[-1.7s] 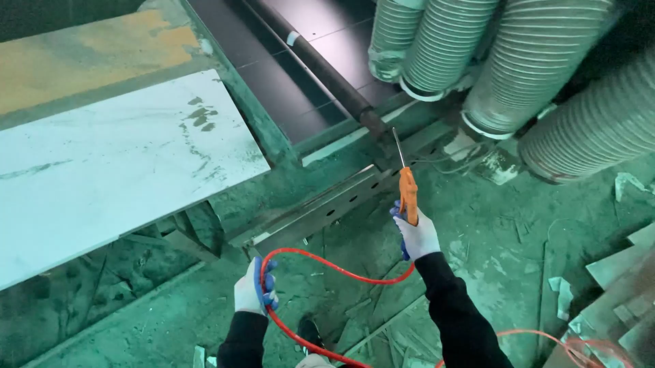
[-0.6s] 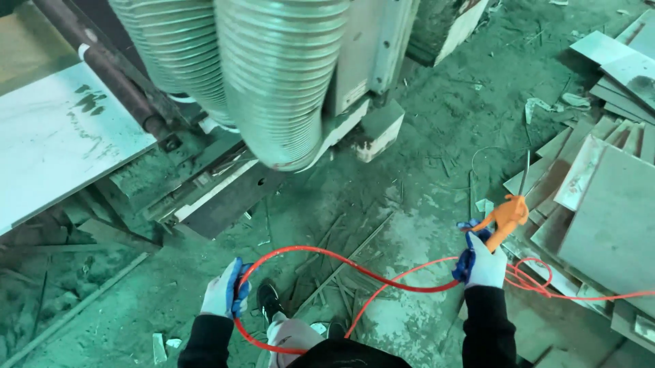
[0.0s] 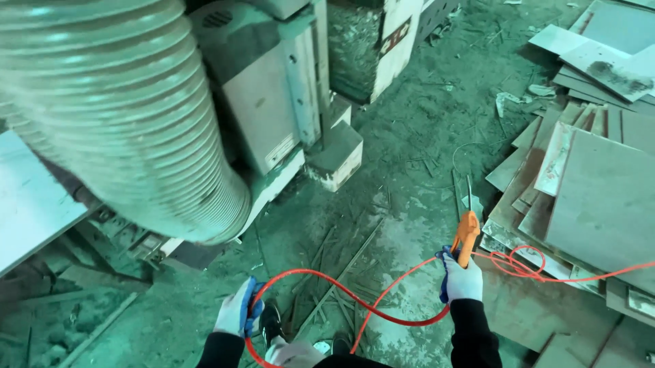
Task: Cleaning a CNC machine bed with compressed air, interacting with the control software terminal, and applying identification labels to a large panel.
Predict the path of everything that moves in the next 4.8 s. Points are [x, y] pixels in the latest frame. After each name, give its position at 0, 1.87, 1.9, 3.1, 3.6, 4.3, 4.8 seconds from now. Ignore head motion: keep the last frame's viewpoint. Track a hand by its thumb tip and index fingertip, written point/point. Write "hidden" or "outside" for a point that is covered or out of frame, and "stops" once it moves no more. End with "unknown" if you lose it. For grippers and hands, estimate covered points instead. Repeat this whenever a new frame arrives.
orange air blow gun: [468, 231] [462, 167] [463, 166] [418, 215] [327, 232] [262, 279] [294, 287]
red air hose: [340, 285] [347, 262] [347, 262] [337, 300] [255, 333] outside outside
left hand: [251, 277]/[256, 300] [258, 293]/[271, 303] [257, 293]/[273, 302] [253, 303]/[258, 330] outside outside outside
right hand: [447, 254]/[442, 249] [440, 194]/[442, 183] [441, 194]/[444, 182] [409, 246]/[404, 241] [313, 269]/[310, 258] [251, 321]/[246, 303] [282, 332]/[282, 325]

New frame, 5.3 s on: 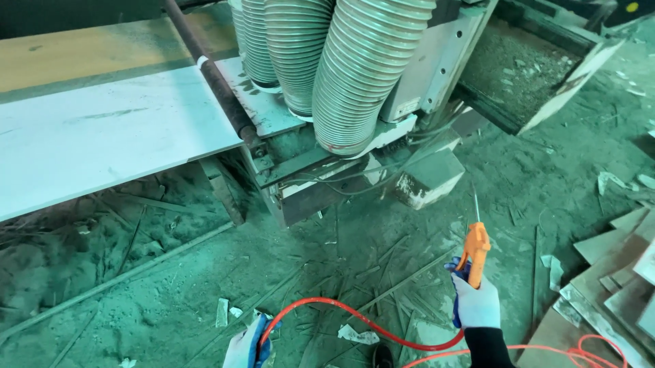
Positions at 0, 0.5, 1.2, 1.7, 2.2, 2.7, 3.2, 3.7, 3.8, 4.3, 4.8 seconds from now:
orange air blow gun: [477, 245] [488, 258] [492, 263] [486, 259] [450, 251] [434, 243] [434, 251] [434, 254] [433, 254] stops
red air hose: [354, 312] [355, 318] [362, 322] [361, 321] [350, 321] [340, 313] [338, 318] [338, 320] [338, 320] [335, 323] [333, 322]
left hand: [262, 313]/[277, 327] [262, 317]/[268, 341] [267, 317]/[285, 329] [267, 315]/[286, 329] [264, 312]/[274, 333] [241, 311]/[256, 320] [245, 315]/[260, 324] [247, 317]/[265, 327] [247, 317]/[266, 327] [249, 319]/[262, 335] [246, 319]/[260, 332]
right hand: [454, 274]/[448, 264] [466, 286]/[457, 276] [470, 294]/[464, 280] [465, 291]/[458, 278] [446, 294]/[432, 281] [419, 275]/[414, 268] [419, 280]/[413, 279] [419, 283]/[416, 289] [420, 283]/[414, 284] [420, 289]/[416, 292] [418, 288]/[413, 289]

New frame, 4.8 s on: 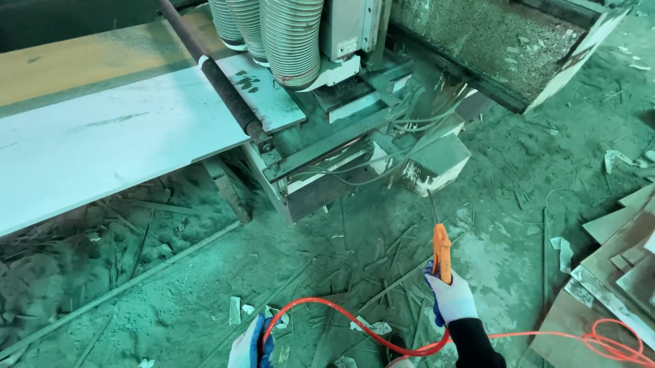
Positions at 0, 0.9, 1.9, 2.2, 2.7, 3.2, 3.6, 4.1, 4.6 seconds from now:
orange air blow gun: [442, 246] [445, 220] [488, 191] [522, 158] [517, 130] [484, 102] [426, 86] [421, 99] [391, 117]
red air hose: [346, 314] [348, 289] [365, 255] [413, 205] [410, 165] [401, 124] [378, 140] [375, 139] [360, 146]
left hand: [259, 314]/[274, 326] [257, 292]/[270, 304] [304, 258]/[298, 250] [339, 197]/[355, 204] [340, 158]/[358, 161] [344, 118]/[356, 126] [313, 142]/[322, 145] [318, 136]/[331, 144] [316, 144]/[328, 151]
right hand: [429, 275]/[424, 277] [430, 247]/[424, 246] [476, 210]/[469, 212] [508, 181]/[503, 188] [502, 150]/[493, 153] [467, 120]/[469, 129] [426, 104]/[420, 111] [421, 115]/[417, 122] [398, 131]/[394, 137]

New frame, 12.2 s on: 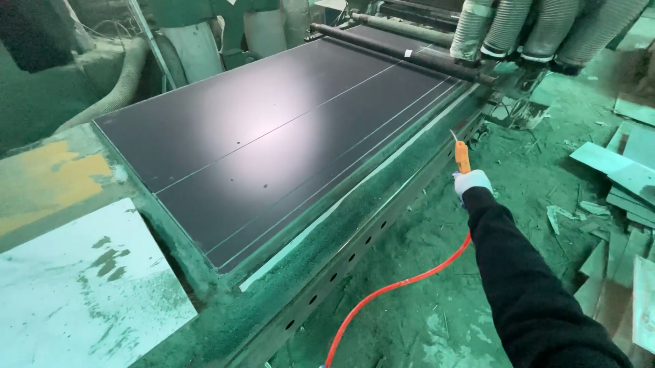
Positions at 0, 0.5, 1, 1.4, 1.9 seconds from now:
orange air blow gun: [462, 154] [433, 154] [362, 186] [359, 236] [423, 363]
red air hose: hidden hidden [339, 314] [337, 343] outside
right hand: [450, 174]/[463, 180] [430, 175]/[442, 178] [364, 211]/[371, 214] [371, 263]/[378, 265] outside

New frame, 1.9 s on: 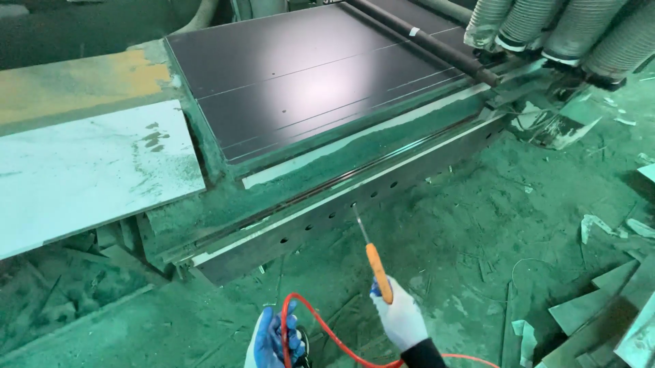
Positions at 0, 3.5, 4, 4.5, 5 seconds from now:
orange air blow gun: [377, 267] [415, 301] [383, 305] outside outside
red air hose: [320, 322] [382, 325] outside outside outside
right hand: [369, 301]/[372, 287] [401, 328]/[415, 296] [372, 324]/[355, 309] outside outside

